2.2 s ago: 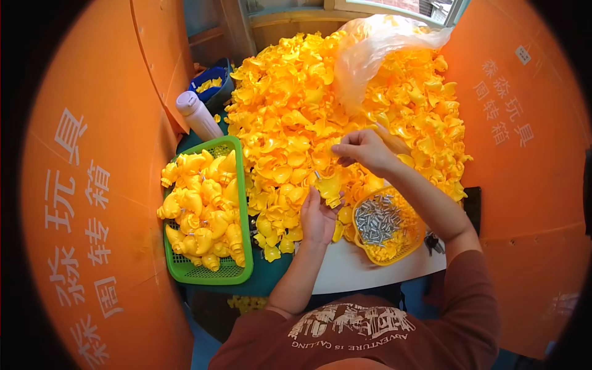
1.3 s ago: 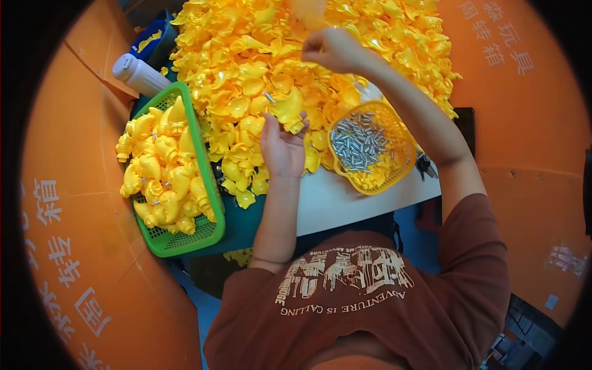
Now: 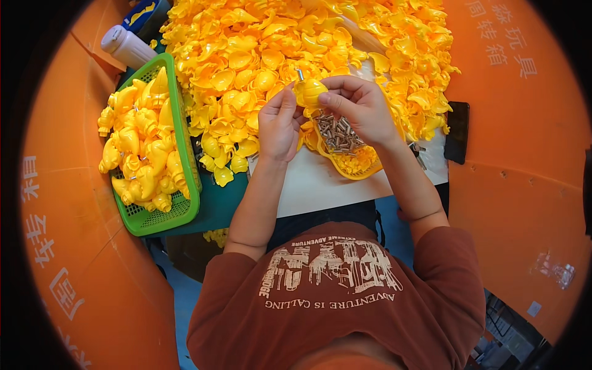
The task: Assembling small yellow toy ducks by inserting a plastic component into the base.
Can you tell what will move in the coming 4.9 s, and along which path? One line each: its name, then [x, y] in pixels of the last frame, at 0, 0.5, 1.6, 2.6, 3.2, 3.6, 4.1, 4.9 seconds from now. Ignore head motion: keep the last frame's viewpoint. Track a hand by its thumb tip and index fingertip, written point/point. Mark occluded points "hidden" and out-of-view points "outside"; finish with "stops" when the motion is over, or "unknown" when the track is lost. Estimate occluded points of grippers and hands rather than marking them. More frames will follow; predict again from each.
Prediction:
yellow duck shell half with metal pin: [306, 98] [305, 98] [296, 89] [296, 89] [300, 92] [312, 98] [327, 109] [317, 102]
left hand: [284, 90]/[298, 81] [285, 91]/[298, 82] [274, 90]/[290, 88] [273, 89]/[292, 86] [276, 88]/[294, 86] [287, 90]/[307, 90] [304, 98]/[323, 102] [299, 96]/[316, 93]
right hand: [325, 96]/[318, 85] [320, 104]/[316, 90] [358, 60]/[357, 49] [351, 46]/[353, 37] [376, 110]/[375, 107] [374, 111]/[372, 102] [349, 97]/[349, 88] [336, 96]/[338, 88]

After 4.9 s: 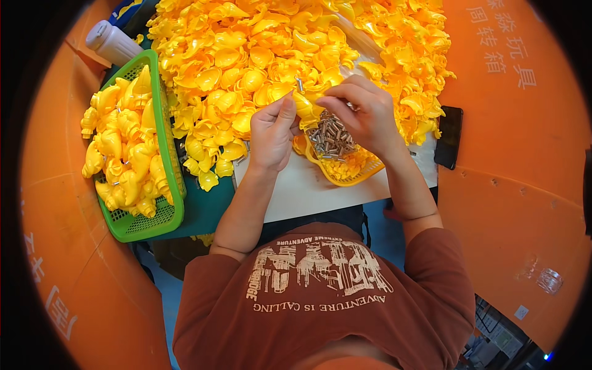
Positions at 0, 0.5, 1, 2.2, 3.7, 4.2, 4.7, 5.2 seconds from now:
yellow duck shell half with metal pin: [308, 105] [314, 106] [315, 106] [317, 110] [274, 83] [289, 99] [300, 106] [297, 107]
yellow duck shell half: hidden hidden hidden hidden [257, 8] [293, 90] [302, 100] [298, 101]
left hand: [289, 98]/[307, 95] [291, 97]/[310, 98] [291, 98]/[311, 98] [290, 98]/[313, 99] [248, 85]/[267, 81] [266, 86]/[286, 83] [282, 97]/[290, 85] [279, 102]/[287, 87]
right hand: [329, 99]/[331, 92] [336, 91]/[336, 83] [341, 95]/[343, 89] [337, 99]/[331, 94] [265, 1]/[265, 1] [303, 86]/[307, 54] [312, 132]/[305, 94] [308, 132]/[303, 97]

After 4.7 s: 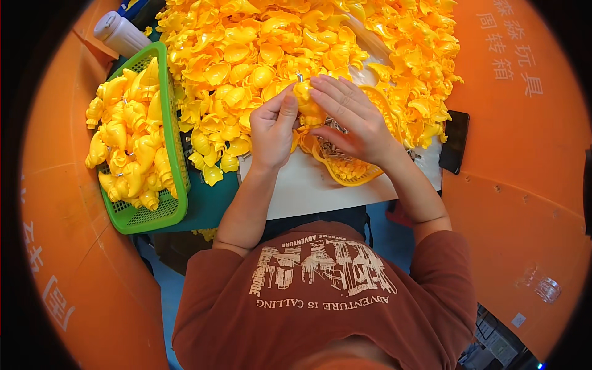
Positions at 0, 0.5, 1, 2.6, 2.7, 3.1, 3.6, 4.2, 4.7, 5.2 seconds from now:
yellow duck shell half: [310, 98] [307, 99] [313, 97] hidden hidden hidden hidden hidden hidden [376, 121]
left hand: [290, 94]/[299, 83] [288, 100]/[295, 85] [312, 117]/[297, 83] [292, 94]/[307, 92] [292, 94]/[306, 92] [286, 92]/[303, 88] [287, 93]/[305, 89] [290, 95]/[306, 89] [290, 95]/[305, 89] [281, 88]/[305, 87]
right hand: [319, 130]/[314, 92] [315, 130]/[312, 95] [339, 90]/[337, 66] [337, 108]/[340, 81] [334, 108]/[335, 83] [328, 117]/[327, 100] [324, 110]/[318, 96] [324, 113]/[318, 102] [318, 113]/[321, 97] [370, 140]/[382, 103]

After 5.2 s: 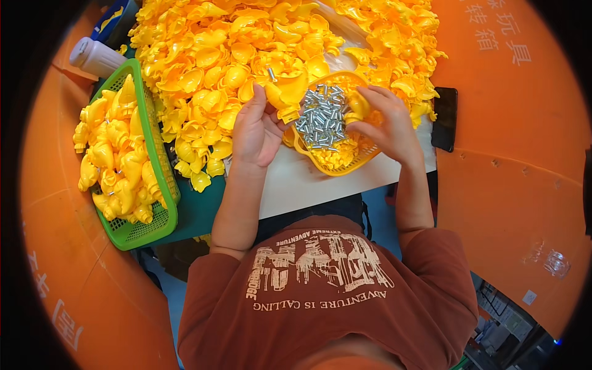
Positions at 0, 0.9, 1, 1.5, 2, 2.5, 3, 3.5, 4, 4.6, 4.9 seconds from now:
yellow duck shell half with metal pin: [287, 96] [297, 105] [297, 104] [308, 111] [309, 110] [309, 114] [304, 111] [302, 106] [304, 99] stops
yellow duck shell half: [358, 105] [300, 100] [300, 100] [311, 111] [311, 112] [311, 116] [307, 112] [305, 107] [306, 97] stops
left hand: [256, 86]/[281, 81] [302, 117]/[289, 82] [302, 118]/[289, 82] [311, 132]/[294, 88] [317, 131]/[296, 86] [317, 135]/[296, 92] [306, 124]/[293, 90] [300, 119]/[289, 85] [286, 102]/[289, 88] stops
right hand: [355, 126]/[362, 87] [311, 136]/[309, 97] [311, 137]/[309, 98] [333, 94]/[322, 73] [329, 94]/[319, 76] [328, 93]/[321, 76] [325, 91]/[313, 83] [326, 88]/[310, 78] [321, 73]/[305, 68] [307, 108]/[298, 74] [312, 101]/[301, 74]

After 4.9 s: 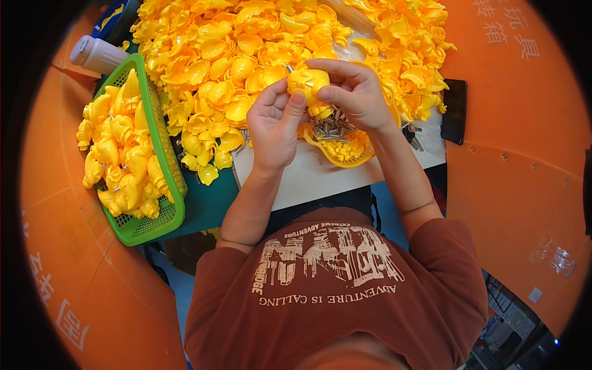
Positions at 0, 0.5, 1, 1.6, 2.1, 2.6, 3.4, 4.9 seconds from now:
yellow duck shell half with metal pin: [309, 90] [312, 93] [308, 88] [317, 93] [301, 99] [295, 104] hidden [154, 207]
yellow duck shell half: [309, 86] [312, 89] [308, 85] [316, 91] [302, 97] [296, 102] hidden [154, 207]
yellow duck shell half: hidden hidden hidden hidden hidden hidden [271, 80] [295, 92]
left hand: [297, 94]/[297, 79] [304, 96]/[298, 81] [296, 94]/[295, 82] [302, 104]/[286, 72] [297, 115]/[294, 76] [283, 122]/[285, 77] [122, 136]/[87, 160] [280, 84]/[284, 73]
right hand: [320, 92]/[307, 65] [321, 98]/[310, 67] [311, 105]/[305, 67] [330, 90]/[307, 65] [314, 126]/[318, 76] [304, 121]/[324, 89] [351, 99]/[359, 79] [332, 83]/[341, 81]

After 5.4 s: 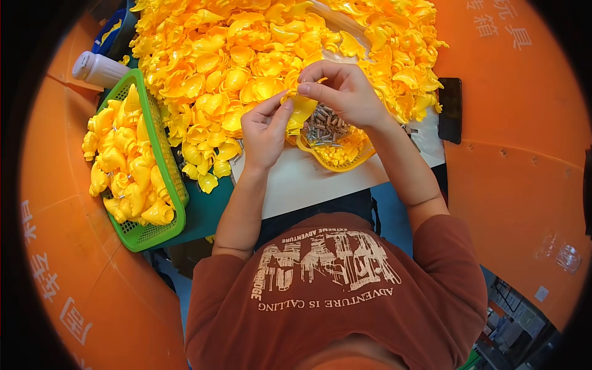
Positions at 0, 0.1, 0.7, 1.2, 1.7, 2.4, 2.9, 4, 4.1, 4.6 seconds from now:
yellow duck shell half: [300, 110] [302, 110] [303, 113] [304, 109] [239, 87] [258, 83] [270, 88] [270, 94] [271, 95] [272, 99]
small metal pin: hidden hidden hidden hidden [219, 81] [238, 73] [251, 73] [258, 76] [260, 75] [264, 78]
rounded yellow plastic insert: hidden hidden hidden hidden hidden [300, 78] [294, 79] [273, 86] [274, 88] [273, 95]
left hand: [288, 102]/[293, 93] [290, 103]/[293, 92] [295, 107]/[296, 93] [292, 104]/[300, 93] [231, 89]/[232, 81] [235, 86]/[249, 73] [241, 88]/[261, 74] [248, 88]/[263, 73] stops
right hand: [305, 90]/[304, 88] [305, 89]/[304, 89] [302, 91]/[304, 91] [295, 83]/[289, 77] [314, 38]/[319, 34] [291, 53]/[287, 55] [284, 48]/[279, 38] [284, 95]/[278, 81] [285, 96]/[279, 81] [285, 102]/[279, 90]

